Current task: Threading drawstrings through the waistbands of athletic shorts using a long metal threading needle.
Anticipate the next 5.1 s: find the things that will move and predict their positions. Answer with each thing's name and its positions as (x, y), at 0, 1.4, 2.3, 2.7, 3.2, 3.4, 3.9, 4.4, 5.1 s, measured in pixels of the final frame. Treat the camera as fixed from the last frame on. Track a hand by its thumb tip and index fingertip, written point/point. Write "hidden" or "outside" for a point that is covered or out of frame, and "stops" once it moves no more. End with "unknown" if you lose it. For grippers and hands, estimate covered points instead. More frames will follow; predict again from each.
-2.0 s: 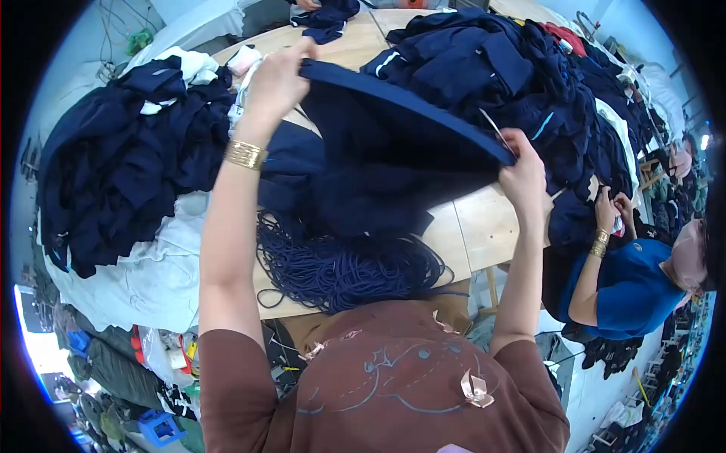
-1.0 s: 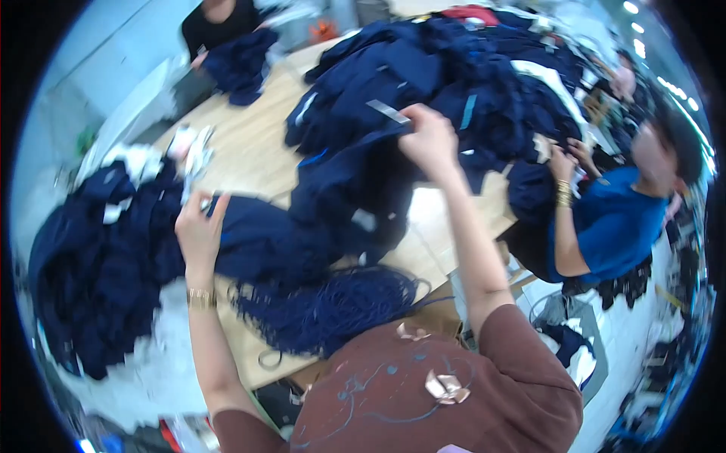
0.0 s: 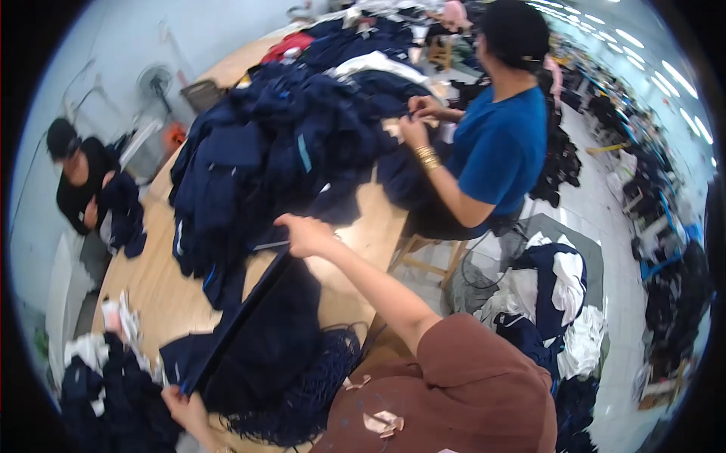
navy athletic shorts: (263, 334) (271, 335) (265, 344) (278, 340) (275, 337) (278, 328) (255, 348) (389, 265) (586, 341)
long metal threading needle: (272, 245) (279, 234) (303, 337) (295, 283) (306, 286) (303, 284) (266, 243) (616, 183) (655, 333)
left hand: (191, 388)/(176, 384) (236, 324)/(237, 320) (275, 348)/(272, 347) (230, 345)/(229, 356) (226, 340)/(223, 340) (261, 342)/(258, 340) (192, 342)/(188, 339) outside outside
right hand: (293, 248)/(281, 223) (286, 254)/(287, 256) (310, 344)/(298, 335) (300, 294)/(302, 279) (311, 295)/(310, 283) (310, 294)/(310, 283) (277, 275)/(271, 268) (486, 176)/(515, 173) (648, 320)/(645, 329)

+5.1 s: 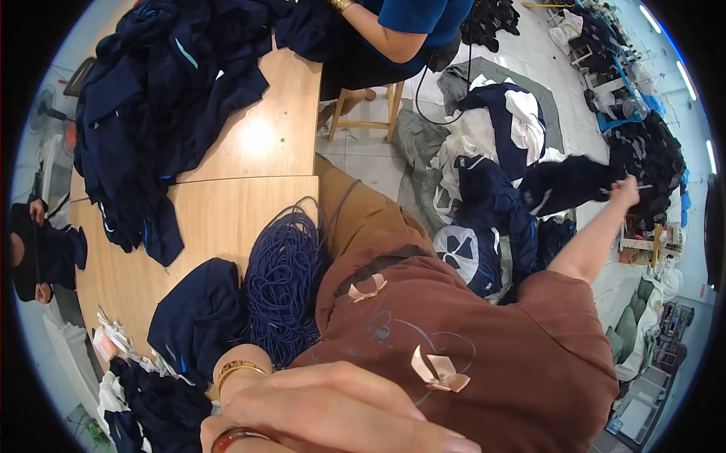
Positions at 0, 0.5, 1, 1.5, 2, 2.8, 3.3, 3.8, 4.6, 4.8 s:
navy athletic shorts: (198, 317) (198, 317) (208, 310) (171, 271) (148, 298) (175, 318) stops
long metal threading needle: (638, 188) (497, 223) (206, 277) (77, 225) (157, 201) (168, 18) hidden hidden hidden (98, 96)
small bunch of navy drawstrings: hidden hidden hidden hidden hidden (227, 280) (114, 140) (132, 275) (124, 448) (133, 292)
right hand: (628, 172)/(626, 181) (273, 107)/(269, 101) (218, 266)/(208, 269) (68, 193)/(54, 205) (153, 185)/(124, 196) (194, 74)/(169, 73) unknown

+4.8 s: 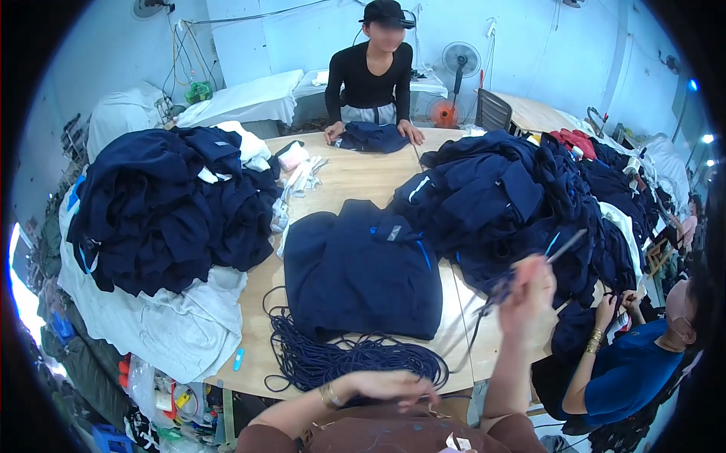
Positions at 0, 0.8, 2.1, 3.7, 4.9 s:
long metal threading needle: (564, 248) hidden (354, 365) hidden (573, 148)
bundle of navy drawstrings: (352, 360) (352, 360) (341, 352) (333, 370) (341, 357)
small bunch of navy drawstrings: (482, 315) (469, 354) (489, 350) (365, 296) (491, 226)
left hand: (420, 382)/(426, 387) (413, 331)/(415, 331) (281, 287)/(297, 299) (354, 312)/(363, 304) (372, 372)/(373, 352)
right hand: (541, 259)/(525, 276) (455, 326)/(461, 308) (368, 363)/(362, 351) (214, 238)/(252, 231) (551, 145)/(533, 147)

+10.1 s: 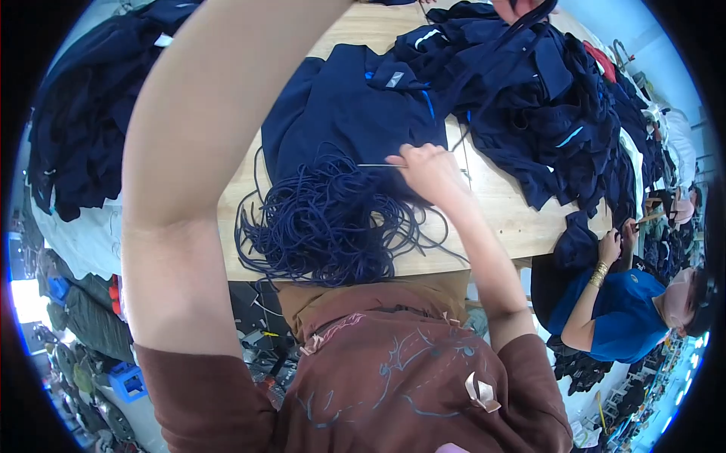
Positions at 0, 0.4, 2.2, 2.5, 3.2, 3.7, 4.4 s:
long metal threading needle: (383, 165) (438, 140) hidden hidden hidden (349, 190) (391, 162)
small bunch of navy drawstrings: (493, 51) (458, 142) hidden (613, 255) (546, 166) stops
left hand: (515, 8)/(514, 7) (410, 174)/(404, 168) (481, 332)/(523, 296) (513, 309)/(534, 258) (345, 222)/(347, 200) (332, 193)/(329, 181) (389, 190)/(388, 161)
right hand: (389, 158)/(411, 161) (426, 162)/(431, 167) unknown

